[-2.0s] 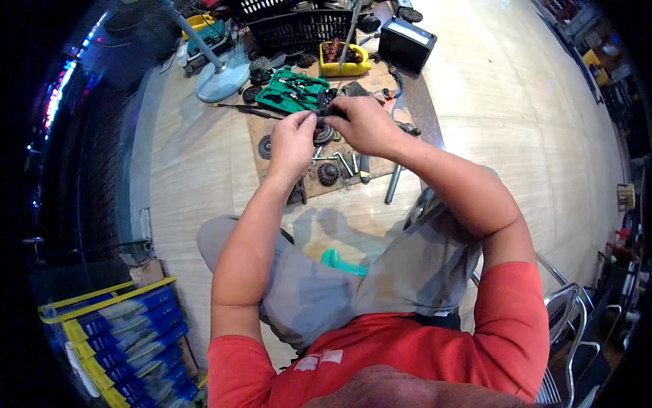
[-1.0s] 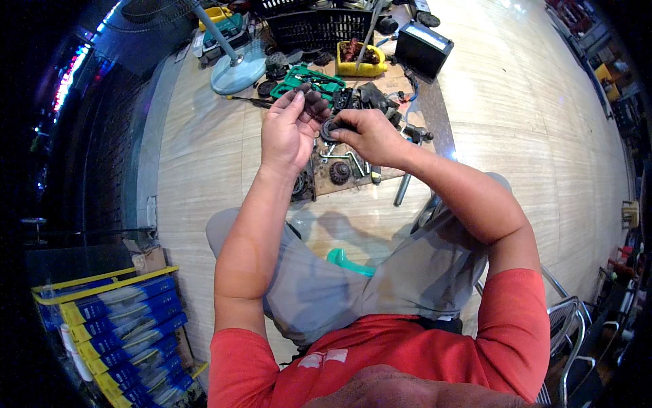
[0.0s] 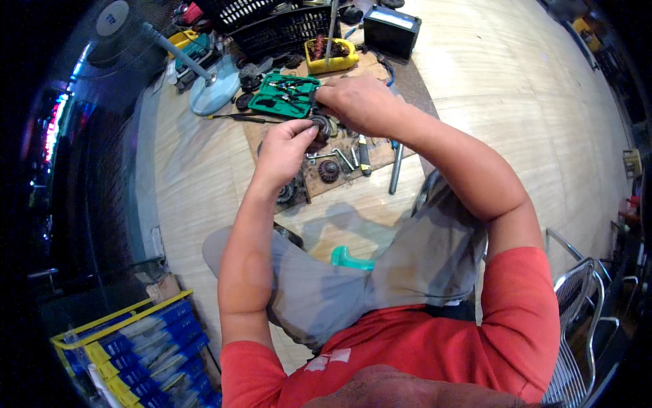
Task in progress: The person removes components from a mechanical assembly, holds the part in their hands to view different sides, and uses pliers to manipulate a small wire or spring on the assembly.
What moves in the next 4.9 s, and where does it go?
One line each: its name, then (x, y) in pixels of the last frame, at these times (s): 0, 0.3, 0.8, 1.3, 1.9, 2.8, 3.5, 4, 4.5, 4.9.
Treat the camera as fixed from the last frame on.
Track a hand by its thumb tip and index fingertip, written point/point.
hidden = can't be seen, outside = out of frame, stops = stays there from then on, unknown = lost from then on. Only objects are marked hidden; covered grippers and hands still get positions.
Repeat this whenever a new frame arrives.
small dark mechanical part: (314, 113) (313, 114) hidden hidden hidden (319, 111) (325, 100) (324, 103) stops
thin metal wire: hidden hidden hidden hidden hidden (311, 113) (318, 113) (317, 110) (321, 111) (325, 120)
left hand: (316, 129)/(322, 126) (302, 114)/(307, 111) (270, 111)/(276, 103) (245, 108)/(251, 102) (247, 106)/(255, 99) (306, 115)/(310, 113) (316, 119)/(313, 116) (316, 113)/(322, 114) (319, 117)/(324, 117) (325, 123)/(333, 128)
right hand: (327, 110)/(331, 103) (315, 119)/(321, 111) (311, 138)/(309, 130) (311, 135)/(311, 129) (310, 143)/(301, 118) (314, 112)/(318, 114) (315, 90)/(316, 99) (316, 94)/(309, 98) (314, 93)/(315, 100) (311, 103)/(315, 110)

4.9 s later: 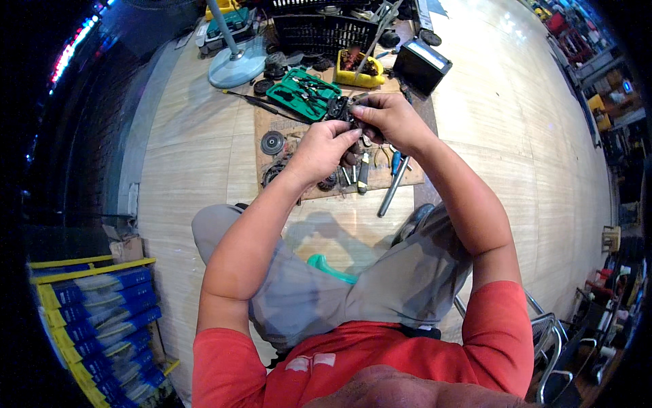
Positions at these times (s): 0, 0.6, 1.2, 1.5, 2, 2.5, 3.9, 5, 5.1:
small dark mechanical part: (360, 115) (361, 113) (365, 113) (367, 113) (369, 113) (371, 113) (368, 105) (376, 102) (369, 110)
left hand: (358, 132)/(362, 139) (355, 130)/(356, 128) (358, 130)/(363, 132) (358, 130)/(362, 130) (358, 139)/(356, 140) (358, 130)/(366, 142) (358, 126)/(361, 131) (353, 125)/(347, 128) (353, 126)/(348, 129)
right hand: (353, 110)/(352, 117) (354, 103)/(354, 111) (362, 101)/(357, 111) (360, 100)/(355, 106) (361, 96)/(360, 105) (359, 97)/(356, 106) (363, 86)/(356, 94) (373, 80)/(364, 96) (362, 93)/(359, 105)

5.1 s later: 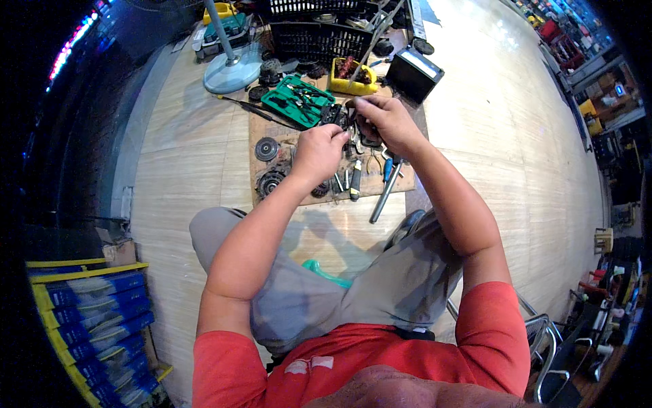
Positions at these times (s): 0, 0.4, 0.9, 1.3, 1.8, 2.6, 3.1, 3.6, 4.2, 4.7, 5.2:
small dark mechanical part: (363, 118) (361, 116) (366, 118) (364, 121) (354, 131) (361, 134) (353, 133) (363, 133) (379, 121) (354, 127) (334, 133)
thin metal wire: (349, 128) (348, 120) (355, 134) (355, 135) hidden hidden hidden hidden hidden (237, 75) (250, 74)
left hand: (348, 133)/(342, 136) (347, 128)/(343, 130) (349, 133)/(361, 142) (355, 146)/(356, 152) (349, 145)/(344, 148) (356, 141)/(345, 146) (347, 139)/(340, 144) (357, 141)/(352, 144) (315, 87)/(326, 95) (249, 86)/(261, 86) (260, 88)/(274, 89)
right hand: (357, 102)/(354, 113) (357, 94)/(351, 101) (363, 100)/(357, 109) (357, 104)/(356, 114) (345, 120)/(348, 132) (351, 116)/(354, 125) (345, 120)/(349, 126) (355, 124)/(358, 130) (378, 105)/(372, 111) (343, 103)/(339, 114) (321, 121)/(318, 124)

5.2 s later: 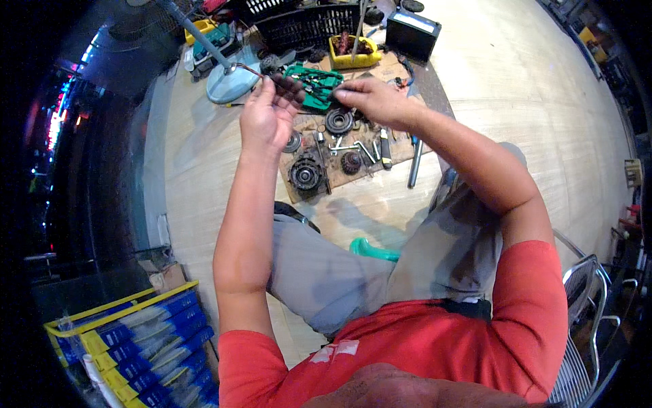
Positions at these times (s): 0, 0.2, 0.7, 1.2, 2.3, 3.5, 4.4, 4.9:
small dark mechanical part: (351, 104) (332, 114) (335, 98) (354, 86) (363, 94) (360, 86) (363, 90) (363, 93)
thin metal wire: (252, 70) (275, 63) (316, 103) (335, 92) (357, 105) (350, 88) stops
left hand: (266, 81)/(279, 78) (285, 74)/(299, 72) (308, 81)/(316, 83) (329, 82)/(329, 84) (357, 110)/(350, 106) (344, 87)/(349, 90) stops
right hand: (336, 96)/(333, 100) (325, 96)/(312, 98) (328, 108)/(326, 112) (352, 94)/(354, 89) (363, 100)/(361, 99) (366, 95)/(362, 79) (364, 96)/(370, 93) (366, 100)/(369, 96)

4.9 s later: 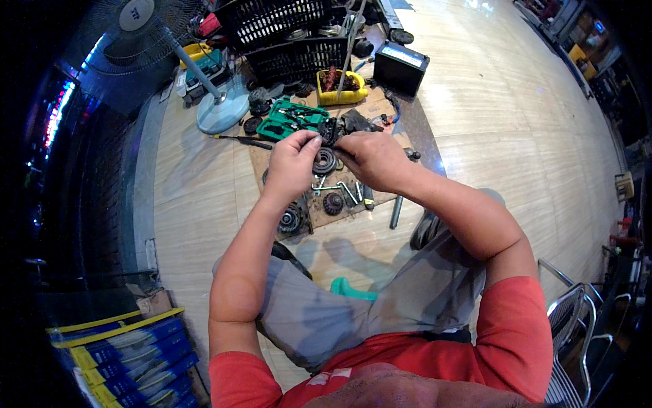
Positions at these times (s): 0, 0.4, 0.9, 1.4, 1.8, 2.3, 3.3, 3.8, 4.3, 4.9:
thin metal wire: (327, 144) (336, 153) (333, 144) (325, 145) (334, 151) (335, 150) (332, 146) (338, 154) stops
left hand: (319, 140)/(324, 143) (330, 158)/(330, 155) (325, 150)/(327, 146) (319, 144)/(318, 140) (331, 155)/(331, 150) (332, 157)/(330, 152) (330, 150)/(329, 147) (334, 156)/(341, 160) (333, 151)/(341, 155) (336, 155)/(332, 154)
right hand: (341, 156)/(345, 151) (349, 159)/(352, 153) (341, 144)/(342, 144) (333, 153)/(336, 160) (338, 152)/(341, 153) (339, 148)/(345, 149) (334, 142)/(339, 145) (338, 142)/(338, 145) (337, 135)/(338, 142) (340, 141)/(343, 144)

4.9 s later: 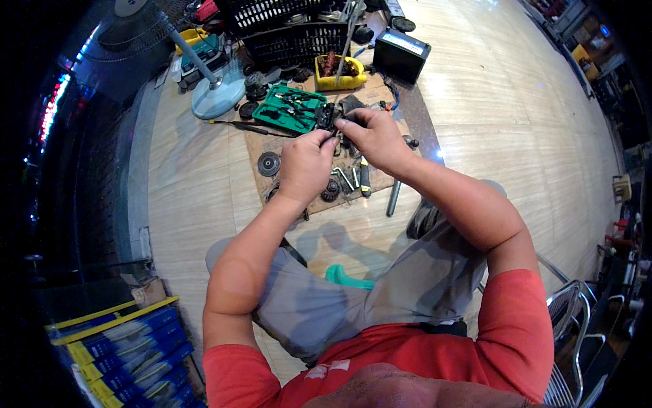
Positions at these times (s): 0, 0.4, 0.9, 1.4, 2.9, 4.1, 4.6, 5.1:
left hand: (335, 139)/(331, 138) (340, 140)/(347, 146) (339, 140)/(335, 140) (336, 138)/(346, 142) (336, 135)/(347, 137) (337, 139)/(337, 139) (336, 133)/(348, 139) (339, 142)/(336, 140)

